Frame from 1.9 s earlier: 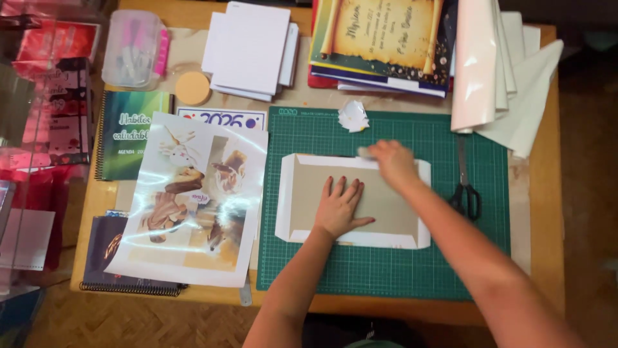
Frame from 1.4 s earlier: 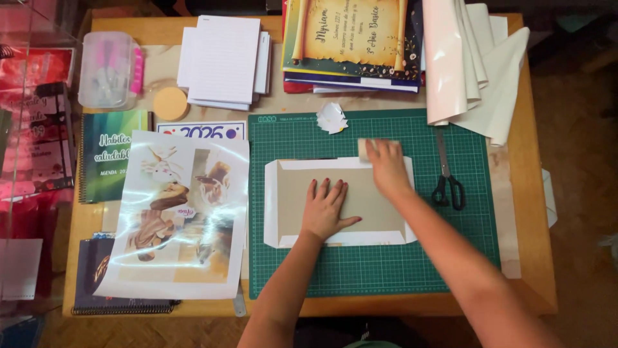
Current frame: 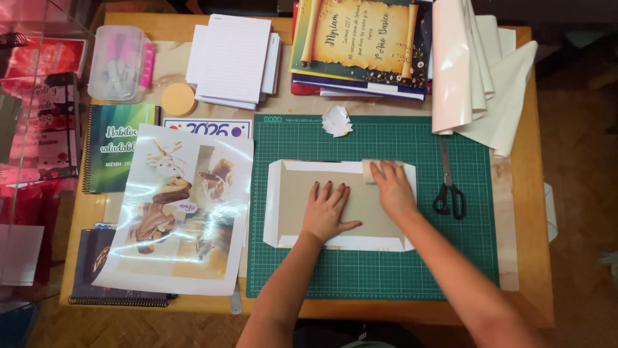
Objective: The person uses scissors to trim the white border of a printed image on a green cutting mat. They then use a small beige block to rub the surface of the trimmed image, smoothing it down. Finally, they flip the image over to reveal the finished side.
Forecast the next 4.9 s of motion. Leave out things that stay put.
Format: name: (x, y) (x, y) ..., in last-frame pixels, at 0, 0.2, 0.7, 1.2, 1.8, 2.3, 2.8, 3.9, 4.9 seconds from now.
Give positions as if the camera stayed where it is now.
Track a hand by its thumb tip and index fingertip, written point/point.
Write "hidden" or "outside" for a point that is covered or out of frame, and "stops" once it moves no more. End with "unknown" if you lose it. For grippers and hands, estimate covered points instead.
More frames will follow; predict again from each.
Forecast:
cardboard cover wrapped in printed paper: (341, 205) (341, 204) (341, 205) (340, 204) (340, 204) (342, 205) (360, 182) (355, 219) (366, 159)
small beige smoothing block: (377, 171) (375, 174) (352, 160) (377, 153) (382, 131) (389, 133) stops
left hand: (360, 224)/(348, 188) (359, 223)/(349, 187) (358, 223)/(349, 189) (358, 222)/(348, 191) (357, 218)/(348, 190) (351, 205)/(347, 190) (328, 212)/(335, 193) (302, 188)/(315, 177) (302, 172)/(297, 170)
right hand: (382, 179)/(372, 165) (381, 182)/(369, 170) (361, 169)/(356, 163) (383, 160)/(383, 158) (380, 147)/(378, 129) (331, 165)/(344, 159) (376, 136)/(372, 134) (389, 146)/(385, 167) (380, 164)/(387, 152)

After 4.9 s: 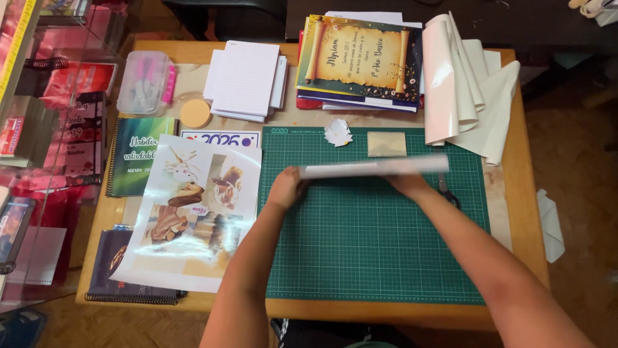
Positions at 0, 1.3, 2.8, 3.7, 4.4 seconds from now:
cardboard cover wrapped in printed paper: (367, 169) (347, 222) (341, 228) stops
small beige smoothing block: (386, 144) (386, 144) (300, 155) (332, 161) (365, 163)
left hand: (307, 181)/(302, 179) (299, 180)/(303, 177) (351, 200)/(350, 188) (356, 205)/(349, 186) (354, 203)/(350, 191)
right hand: (380, 173)/(387, 162) (377, 184)/(370, 177) (304, 159)/(307, 156) (339, 166)/(341, 165) (370, 174)/(356, 173)

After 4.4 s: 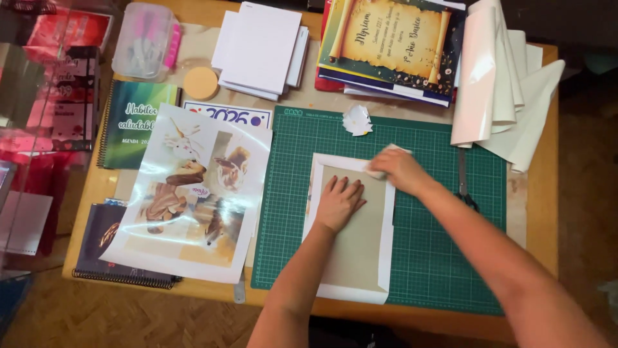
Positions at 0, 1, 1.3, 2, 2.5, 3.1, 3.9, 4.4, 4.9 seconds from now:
small beige smoothing block: (386, 162) (405, 177) (377, 146) (350, 173) (331, 171) (318, 150) (318, 163) (351, 158) (364, 168)
left hand: (365, 200)/(362, 187) (364, 199)/(362, 187) (366, 215)/(362, 188) (366, 216)/(363, 193) (367, 218)/(364, 201) (367, 218)/(365, 200) (366, 218)/(364, 203) (369, 222)/(368, 206) (368, 222)/(368, 206)
right hand: (384, 171)/(370, 168) (408, 178)/(402, 179) (377, 153)/(379, 149) (355, 181)/(352, 179) (333, 175)/(331, 173) (321, 154)/(320, 152) (321, 173)/(306, 177) (353, 170)/(335, 172) (367, 185)/(348, 182)

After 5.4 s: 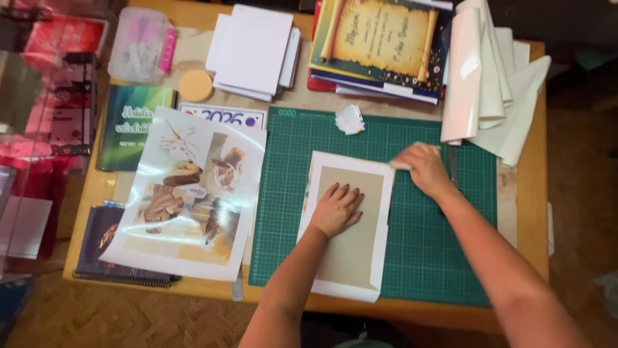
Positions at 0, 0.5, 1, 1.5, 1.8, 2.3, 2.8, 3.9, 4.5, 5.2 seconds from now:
cardboard cover wrapped in printed paper: (346, 224) (346, 223) (342, 211) (297, 129) (311, 117) (363, 132) (351, 200) (342, 218) (342, 223) (347, 225)
small beige smoothing block: (404, 163) (402, 137) (402, 137) (402, 137) (402, 137) (402, 137) (402, 137) (402, 137) (398, 144) (316, 154)
left hand: (360, 212)/(361, 197) (325, 192)/(325, 173) (317, 191)/(294, 165) (277, 150)/(285, 140) (316, 149)/(276, 128) (313, 166)/(312, 163) (304, 172)/(311, 165) (305, 174)/(309, 169) (347, 191)/(351, 157) (351, 191)/(353, 181)
right hand: (415, 167)/(396, 162) (405, 184)/(408, 158) (369, 167)/(371, 163) (318, 209)/(327, 157) (369, 158)/(368, 150) (396, 163)/(398, 162) (386, 176)/(377, 169) (382, 180)/(373, 173) (387, 152)/(386, 132) (314, 150)/(317, 148)

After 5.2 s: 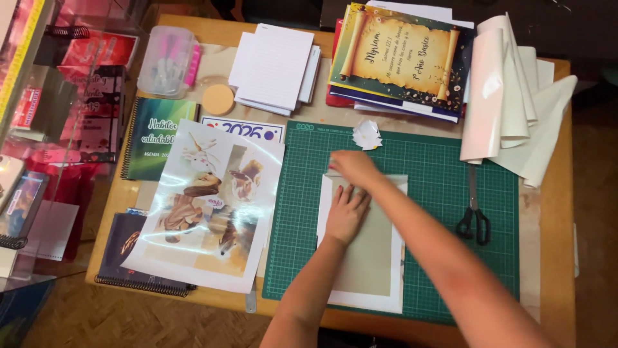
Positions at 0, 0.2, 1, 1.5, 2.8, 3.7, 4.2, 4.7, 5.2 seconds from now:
small beige smoothing block: (333, 169) (326, 170) (375, 175) (322, 170) (362, 173) (396, 196) (350, 173) (339, 169) (324, 178)
left hand: (367, 208)/(369, 197) (371, 212)/(367, 201) (372, 211)/(368, 195) (377, 224)/(367, 202) (378, 227)/(368, 201) (376, 228)/(366, 202) (377, 228)/(372, 209) (376, 229)/(374, 214) (378, 226)/(371, 221)
right hand: (331, 165)/(334, 163) (322, 173)/(325, 169) (372, 177)/(376, 176) (318, 171)/(324, 167) (366, 173)/(360, 174) (397, 196)/(392, 198) (352, 176)/(350, 172) (348, 169)/(339, 168) (335, 179)/(327, 179)

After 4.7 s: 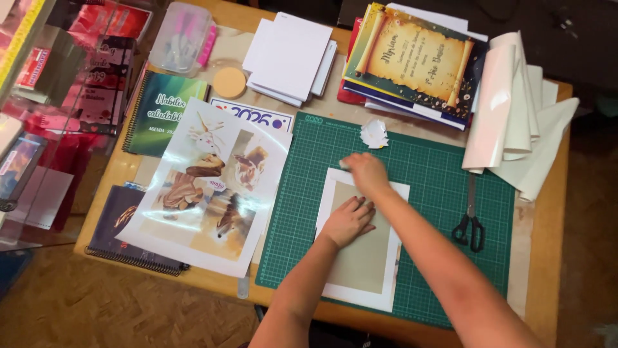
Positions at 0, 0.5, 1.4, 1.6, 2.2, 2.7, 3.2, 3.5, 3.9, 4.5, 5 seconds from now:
cardboard cover wrapped in printed paper: (360, 238) (362, 242) (359, 240) (359, 242) (357, 237) (358, 237) (357, 231) (374, 189) (369, 182) (378, 154) (373, 142)
small beige smoothing block: (346, 163) (329, 170) (377, 184) (338, 174) (423, 195) (438, 159) stops
left hand: (374, 226)/(373, 212) (376, 224)/(370, 218) (374, 227)/(374, 211) (372, 227)/(372, 212) (373, 225)/(371, 210) (342, 209)/(349, 195) (341, 208)/(340, 191) (341, 191)/(310, 161) (318, 153)/(324, 145) (333, 170)/(334, 165) (319, 155)/(326, 158)
right hand: (352, 165)/(343, 163) (339, 174)/(331, 173) (380, 190)/(364, 190) (339, 180)/(325, 183) (425, 192)/(411, 193) (419, 201)/(424, 178) (394, 191)/(398, 188) (423, 151)/(425, 148) (399, 164)/(390, 146) (421, 167)/(421, 163) (402, 183)/(407, 172)

